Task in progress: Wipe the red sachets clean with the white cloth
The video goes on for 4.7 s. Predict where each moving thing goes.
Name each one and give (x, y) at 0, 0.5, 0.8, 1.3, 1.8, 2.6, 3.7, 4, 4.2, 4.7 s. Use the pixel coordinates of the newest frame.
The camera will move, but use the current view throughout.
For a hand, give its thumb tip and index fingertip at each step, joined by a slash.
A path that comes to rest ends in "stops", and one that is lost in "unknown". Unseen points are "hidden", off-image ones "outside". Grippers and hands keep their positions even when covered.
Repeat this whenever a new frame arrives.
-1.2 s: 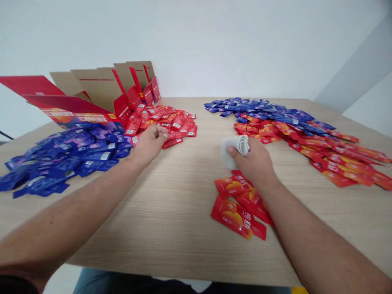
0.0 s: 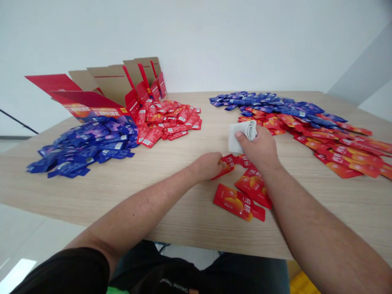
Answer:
folded white cloth: (241, 136) (230, 143) (214, 158) (217, 156) (214, 159) (217, 157) (218, 158) (210, 163) (215, 158) (218, 155)
red sachet: (225, 166) (201, 159) (206, 169) (205, 160) (205, 158) (206, 171) (200, 152) (195, 160) (197, 159) (203, 157)
left hand: (223, 164)/(220, 166) (198, 155)/(196, 158) (207, 161)/(203, 164) (206, 160)/(200, 162) (205, 160)/(198, 161) (205, 169)/(208, 169) (198, 153)/(199, 150) (205, 156)/(204, 155) (195, 149)/(198, 152) (204, 156)/(208, 156)
right hand: (238, 133)/(244, 134) (225, 140)/(229, 140) (208, 158)/(215, 157) (209, 159)/(218, 158) (208, 160)/(216, 158) (212, 152)/(219, 151) (212, 153)/(212, 152) (204, 161)/(212, 159) (209, 156)/(218, 156) (212, 153)/(222, 153)

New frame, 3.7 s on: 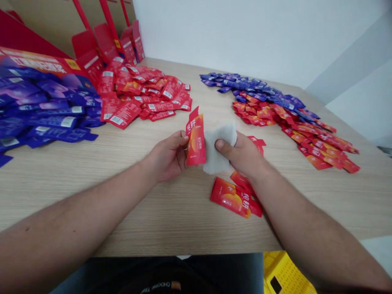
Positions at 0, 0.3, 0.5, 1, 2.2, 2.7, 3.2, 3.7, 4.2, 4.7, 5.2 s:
folded white cloth: (219, 149) (207, 154) (213, 147) (218, 144) (202, 172) (237, 130) (228, 134) (238, 126) (237, 123) (234, 126) (233, 129)
red sachet: (195, 140) (189, 150) (192, 149) (198, 146) (199, 145) (194, 149) (150, 81) hidden hidden hidden hidden
red sachet: (232, 198) (232, 198) (232, 198) (232, 198) (232, 198) (232, 198) (232, 198) (232, 198) (239, 203) (210, 206) (200, 149)
left hand: (193, 140)/(194, 137) (204, 145)/(200, 144) (190, 136)/(193, 139) (201, 145)/(203, 145) (199, 145)/(196, 151) (193, 140)/(192, 149) (149, 79)/(144, 86) (186, 118)/(187, 118) (235, 216)/(237, 189) (215, 190)/(208, 197) (197, 144)/(192, 147)
right hand: (214, 142)/(209, 140) (201, 152)/(209, 149) (207, 145)/(216, 146) (211, 141)/(221, 142) (200, 171)/(207, 165) (232, 125)/(238, 127) (225, 130)/(236, 136) (235, 122)/(240, 124) (236, 122)/(241, 124) (233, 123)/(239, 126) (231, 124)/(233, 125)

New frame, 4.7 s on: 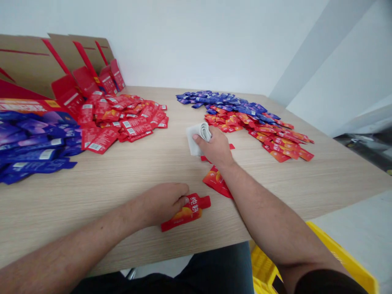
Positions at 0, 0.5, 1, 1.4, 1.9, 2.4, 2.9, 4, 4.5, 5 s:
folded white cloth: (198, 138) (196, 140) (183, 156) (175, 170) (175, 169) (175, 169) (175, 164) (183, 153) (189, 150) (174, 162)
red sachet: (184, 212) (173, 161) (173, 167) (170, 166) (169, 166) (169, 164) (169, 164) (171, 175) (164, 159) (163, 172)
left hand: (186, 196)/(181, 204) (169, 157)/(165, 161) (170, 162)/(165, 165) (170, 163)/(164, 165) (170, 162)/(164, 164) (170, 162)/(164, 163) (169, 161)/(164, 163) (170, 167)/(165, 168) (160, 153)/(157, 156) (172, 163)/(168, 160)
right hand: (196, 135)/(203, 137) (191, 137)/(196, 137) (175, 159)/(182, 157) (173, 162)/(179, 161) (177, 165)/(178, 162) (177, 164)/(180, 161) (175, 164)/(179, 160) (180, 155)/(185, 152) (185, 145)/(183, 144) (170, 161)/(176, 156)

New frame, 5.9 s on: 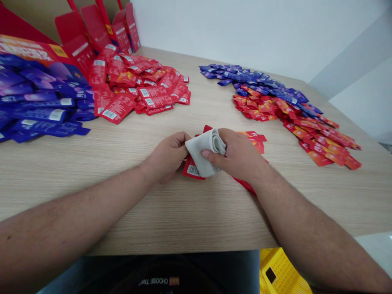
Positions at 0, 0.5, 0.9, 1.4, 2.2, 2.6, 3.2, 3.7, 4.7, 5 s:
folded white cloth: (206, 152) (194, 166) (219, 133) (226, 130) (231, 124) (262, 107) (257, 109) (255, 110) (211, 142) (212, 141)
red sachet: (197, 156) (196, 144) (201, 161) (165, 110) hidden hidden hidden hidden hidden hidden
red sachet: (242, 173) (242, 173) (242, 173) (242, 173) (242, 173) (242, 173) (252, 173) (194, 140) (200, 151) (200, 151)
left hand: (201, 148)/(194, 147) (193, 139)/(187, 142) (199, 150)/(193, 152) (161, 102)/(155, 104) (150, 67)/(145, 69) (226, 158)/(225, 157) (250, 177)/(246, 175) (191, 136)/(189, 140) (201, 146)/(197, 146) (200, 146)/(195, 146)
right hand: (205, 150)/(210, 145) (195, 166)/(202, 162) (219, 130)/(225, 131) (225, 126)/(232, 132) (231, 121)/(236, 124) (261, 106)/(263, 109) (259, 107)/(260, 109) (256, 106)/(255, 107) (210, 140)/(216, 141) (210, 141)/(215, 141)

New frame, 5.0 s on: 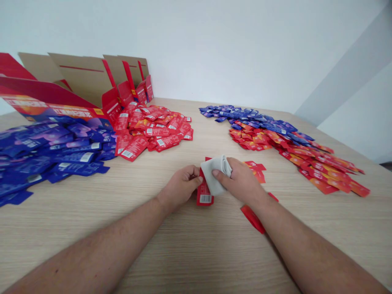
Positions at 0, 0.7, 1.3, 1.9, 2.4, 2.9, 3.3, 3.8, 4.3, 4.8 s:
folded white cloth: (215, 175) (210, 182) (214, 176) (212, 178) (205, 192) (231, 160) (209, 180) (213, 172) (214, 174) (211, 177)
red sachet: (205, 184) (205, 186) (206, 193) (205, 179) (202, 169) (205, 172) (194, 181) (201, 173) (203, 187) (202, 189)
left hand: (205, 180)/(201, 180) (205, 181)/(201, 182) (207, 187)/(202, 187) (205, 178)/(199, 177) (200, 171)/(193, 172) (201, 171)/(199, 170) (209, 173)/(204, 170) (201, 171)/(198, 175) (206, 182)/(203, 186) (206, 183)/(204, 185)
right hand: (213, 174)/(218, 174) (212, 175)/(217, 174) (215, 171)/(219, 169) (209, 177)/(214, 174) (206, 192)/(210, 186) (227, 156)/(223, 155) (206, 177)/(210, 175) (213, 170)/(218, 170) (214, 169)/(219, 169) (212, 172)/(216, 170)

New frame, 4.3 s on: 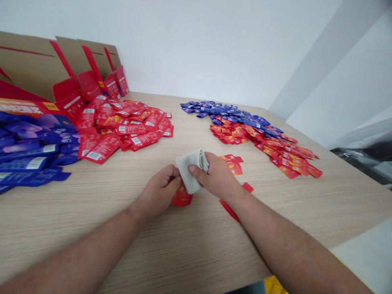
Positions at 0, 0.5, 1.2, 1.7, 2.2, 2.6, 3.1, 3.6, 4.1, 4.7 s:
folded white cloth: (192, 170) (190, 174) (178, 196) (201, 161) (198, 166) (207, 156) (237, 136) (233, 136) (189, 188) (189, 181)
red sachet: (182, 185) (181, 187) (179, 171) (159, 149) (125, 113) hidden hidden hidden hidden hidden
red sachet: (232, 168) (232, 168) (232, 168) (232, 168) (232, 168) (232, 168) (232, 168) (221, 169) (181, 191) (178, 184)
left hand: (183, 179)/(180, 183) (184, 180)/(182, 183) (175, 169)/(169, 171) (151, 144)/(149, 146) (134, 114)/(128, 114) (138, 116)/(134, 115) (215, 168)/(210, 161) (207, 169)/(204, 171) (180, 169)/(174, 171) (179, 173)/(171, 176)
right hand: (192, 165)/(198, 164) (190, 168)/(195, 166) (178, 189)/(185, 183) (199, 160)/(208, 162) (197, 164)/(203, 166) (206, 154)/(211, 154) (237, 135)/(240, 135) (233, 135)/(234, 132) (186, 187)/(187, 178) (185, 180)/(189, 176)

